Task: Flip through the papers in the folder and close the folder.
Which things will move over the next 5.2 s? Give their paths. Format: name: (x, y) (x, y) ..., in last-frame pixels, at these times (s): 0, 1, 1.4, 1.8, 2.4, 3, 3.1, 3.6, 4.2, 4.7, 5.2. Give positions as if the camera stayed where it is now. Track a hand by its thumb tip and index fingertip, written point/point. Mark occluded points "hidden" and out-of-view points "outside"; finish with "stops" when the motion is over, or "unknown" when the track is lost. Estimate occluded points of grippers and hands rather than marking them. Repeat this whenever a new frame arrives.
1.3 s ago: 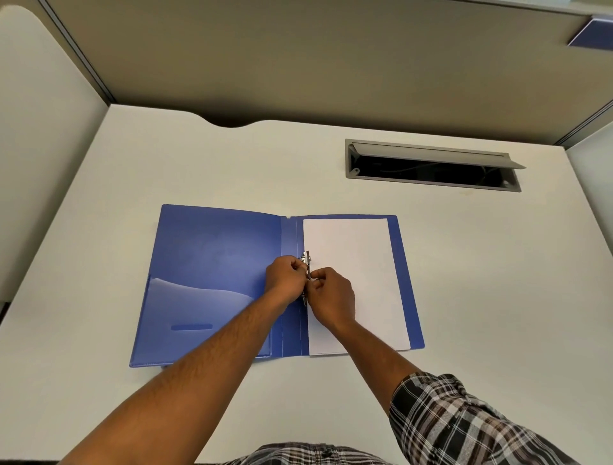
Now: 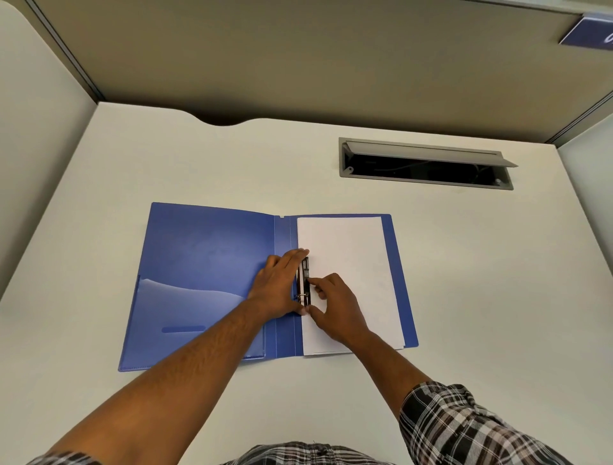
blue ring binder folder: (272, 288) (271, 285) (274, 285) (274, 285) (269, 285) (271, 285) (275, 285) (328, 281) (331, 275) (326, 281) (321, 280)
left hand: (308, 313)/(304, 250) (305, 313)/(298, 244) (302, 299)/(289, 244) (243, 275)/(226, 243) (128, 280)/(132, 270) (130, 253)/(154, 251) (157, 255)/(179, 260) (272, 275)/(270, 274) (295, 285)/(269, 277) (298, 290)/(280, 288) (293, 288)/(268, 274)
right hand: (305, 307)/(310, 280) (307, 292)/(308, 273) (316, 293)/(323, 276) (364, 286)/(381, 276) (380, 286)/(404, 281) (382, 288)/(400, 289) (383, 288)/(399, 290) (390, 280)/(390, 298) (415, 271)/(387, 294) (376, 281)/(382, 305) (366, 281)/(376, 289)

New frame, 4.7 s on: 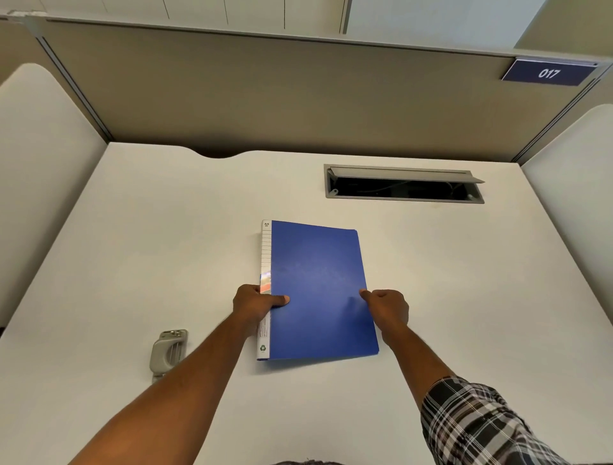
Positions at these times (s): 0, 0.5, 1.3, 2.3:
blue ring binder folder: (316, 290) (311, 290) (247, 243) (205, 200)
left hand: (290, 299)/(273, 298) (284, 297)/(261, 286) (211, 249)/(193, 242) (178, 202)/(160, 206)
right hand: (363, 289)/(369, 310) (353, 289)/(362, 296) (285, 255)/(296, 257) (232, 210)/(247, 217)

